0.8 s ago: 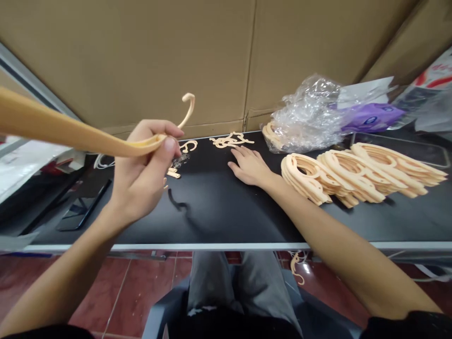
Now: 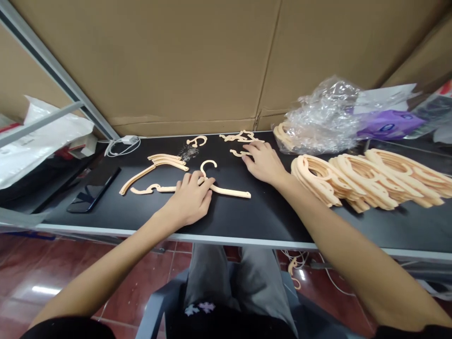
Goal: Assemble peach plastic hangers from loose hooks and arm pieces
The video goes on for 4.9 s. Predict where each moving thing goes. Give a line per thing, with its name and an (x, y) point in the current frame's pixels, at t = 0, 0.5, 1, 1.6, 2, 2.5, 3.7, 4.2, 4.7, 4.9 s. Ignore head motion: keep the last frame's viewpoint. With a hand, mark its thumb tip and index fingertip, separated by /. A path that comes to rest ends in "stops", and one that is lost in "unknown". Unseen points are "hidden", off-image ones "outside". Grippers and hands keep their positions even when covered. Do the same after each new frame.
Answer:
peach folding hanger: (203, 185) (202, 179) (192, 183) (186, 177) (186, 176) (189, 175) stops
notched hanger end piece: (242, 153) (242, 157) (241, 160) (242, 167) (240, 171) (246, 180) (247, 181) (245, 183) stops
peach hanger end piece: (145, 190) (146, 182) (133, 189) (131, 185) (132, 185) (143, 171) (144, 174) (143, 175) (139, 177) (138, 178)
left hand: (207, 191)/(212, 182) (238, 192)/(236, 195) (231, 189)/(228, 193) (224, 180)/(223, 184) (223, 180)/(223, 183) (227, 182)/(226, 185) (228, 184)/(228, 188) stops
right hand: (245, 156)/(243, 150) (241, 158)/(239, 156) (239, 161)/(237, 160) (243, 167)/(241, 169) (236, 171)/(232, 174) (238, 180)/(242, 188) (238, 183)/(243, 190) stops

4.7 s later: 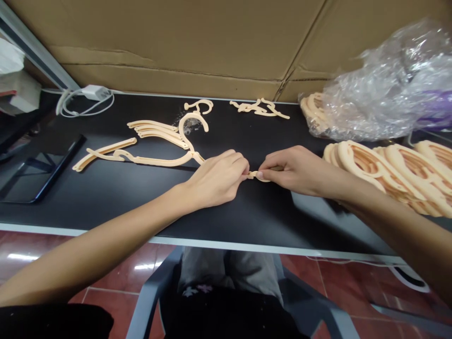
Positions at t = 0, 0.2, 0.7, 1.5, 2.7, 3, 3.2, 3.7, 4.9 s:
peach folding hanger: (194, 154) (194, 154) (193, 156) (225, 90) (201, 98) (228, 111) (232, 115) (256, 96) (250, 101)
notched hanger end piece: (268, 176) (266, 176) (265, 174) (306, 145) (305, 105) (268, 149) (269, 150) (289, 135) (288, 137)
peach hanger end piece: (112, 155) (110, 156) (108, 160) (124, 107) (110, 135) (118, 114) (123, 117) (157, 91) (214, 94)
left hand: (243, 174)/(242, 178) (242, 173)/(242, 178) (240, 173)/(241, 177) (249, 141)/(242, 152) (230, 110)/(232, 115) (250, 129)/(248, 133) (253, 134)/(252, 139) (198, 95)/(179, 97) (208, 99)/(197, 113)
right hand: (259, 174)/(260, 181) (258, 173)/(261, 183) (258, 174)/(258, 179) (293, 139)/(285, 150) (278, 150)/(290, 108) (263, 161)/(257, 134) (265, 158)/(256, 145) (284, 140)/(280, 127) (284, 140)/(278, 128)

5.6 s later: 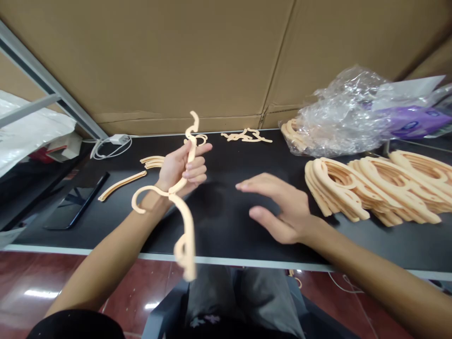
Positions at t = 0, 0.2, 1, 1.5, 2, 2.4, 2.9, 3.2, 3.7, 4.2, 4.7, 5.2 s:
peach folding hanger: (172, 195) (177, 213) (197, 202) (188, 213) (181, 213) (179, 214) (176, 215) (169, 231) (172, 232) (177, 232) (179, 234) (177, 230)
notched hanger end piece: (185, 247) (157, 259) hidden hidden hidden hidden hidden hidden hidden hidden hidden hidden
peach hanger end piece: (193, 128) (248, 149) (253, 185) (252, 189) (260, 189) (256, 194) (252, 184) (264, 170) (252, 191) (247, 199) stops
left hand: (194, 139)/(210, 149) (232, 168)/(243, 196) (225, 174)/(223, 171) (233, 197)/(225, 202) (231, 199)/(222, 209) (230, 199)/(220, 209) (238, 191)/(231, 201) (235, 203)/(230, 212) (229, 203)/(222, 216) (229, 202)/(219, 216) stops
right hand: (250, 214)/(238, 192) (266, 177)/(252, 160) (246, 187)/(246, 187) (246, 191)/(246, 192) (248, 195)/(245, 199) (248, 199)/(246, 202) (246, 186)/(243, 185) (261, 176)/(253, 176) (244, 198)/(237, 190) (246, 199)/(243, 202) (245, 201)/(245, 207) (248, 200)/(249, 205)

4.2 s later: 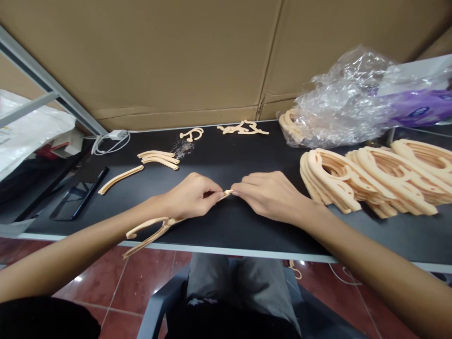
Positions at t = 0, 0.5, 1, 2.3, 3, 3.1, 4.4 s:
peach folding hanger: (168, 222) (170, 224) (169, 221) (164, 223) (174, 165) (176, 157) (164, 137)
peach hanger end piece: (239, 191) (240, 194) (238, 192) (238, 203) (249, 179) (249, 175) (249, 154)
left hand: (219, 195)/(210, 208) (220, 195)/(208, 212) (217, 195)/(209, 211) (222, 203)/(211, 216) (150, 136)/(141, 149) (129, 134)/(116, 154) (194, 148)/(197, 153)
right hand: (236, 192)/(235, 194) (236, 193)/(238, 199) (239, 192)/(241, 198) (237, 202)/(240, 207) (243, 177)/(237, 181) (244, 174)/(238, 179) (242, 173)/(236, 172)

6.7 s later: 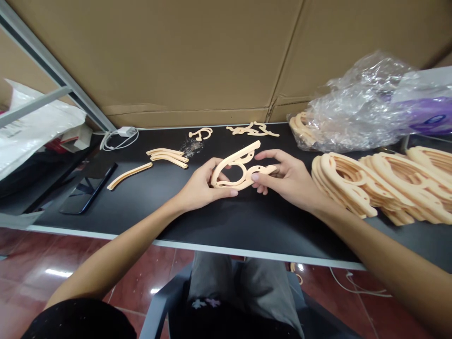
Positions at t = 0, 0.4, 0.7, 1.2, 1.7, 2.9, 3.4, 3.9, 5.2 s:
peach folding hanger: (237, 171) (233, 180) (232, 186) (225, 199) (225, 203) (265, 200) (265, 199) (268, 197) (296, 186)
peach hanger end piece: (263, 170) (255, 178) (252, 181) hidden hidden hidden hidden hidden hidden
left hand: (241, 190)/(233, 171) (237, 174)/(237, 176) (241, 179)/(233, 182) (242, 189)/(230, 196) (225, 177)/(225, 172) (228, 185)/(231, 183) (230, 188)/(233, 187) stops
right hand: (249, 177)/(254, 162) (244, 185)/(244, 181) (242, 189)/(243, 182) (238, 212)/(236, 172) (236, 222)/(229, 191) (270, 217)/(276, 202) (273, 216)/(276, 201) (272, 215)/(278, 201) (276, 210)/(282, 195)

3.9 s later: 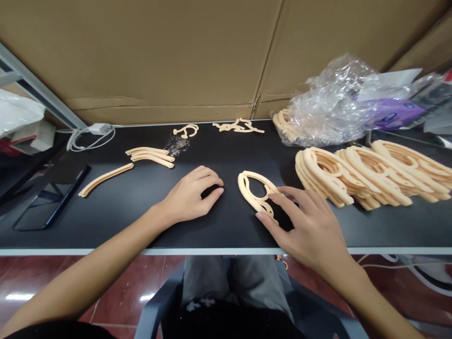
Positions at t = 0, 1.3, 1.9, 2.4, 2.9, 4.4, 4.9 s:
peach folding hanger: (258, 194) (283, 181) stops
peach hanger hook: (188, 130) (188, 130) (188, 130) (188, 130) (189, 131) (227, 151) (207, 138)
curved hanger arm piece: (153, 160) (153, 160) (157, 161) (160, 162) (165, 161) (213, 182) (211, 178)
curved hanger arm piece: (153, 155) (153, 155) (156, 157) (157, 158) (164, 157) (168, 166) (152, 168)
left hand: (221, 189)/(224, 188) (221, 190)/(224, 190) (170, 160)/(181, 152) (169, 166)/(177, 159) (178, 135)/(183, 133) (203, 182)/(217, 175) (209, 164)/(206, 159)
right hand: (263, 211)/(268, 197) (266, 206)/(270, 190) (206, 189)/(204, 184) (204, 189)/(205, 186) (202, 189)/(205, 185) (234, 145)/(227, 159) (223, 151)/(217, 152)

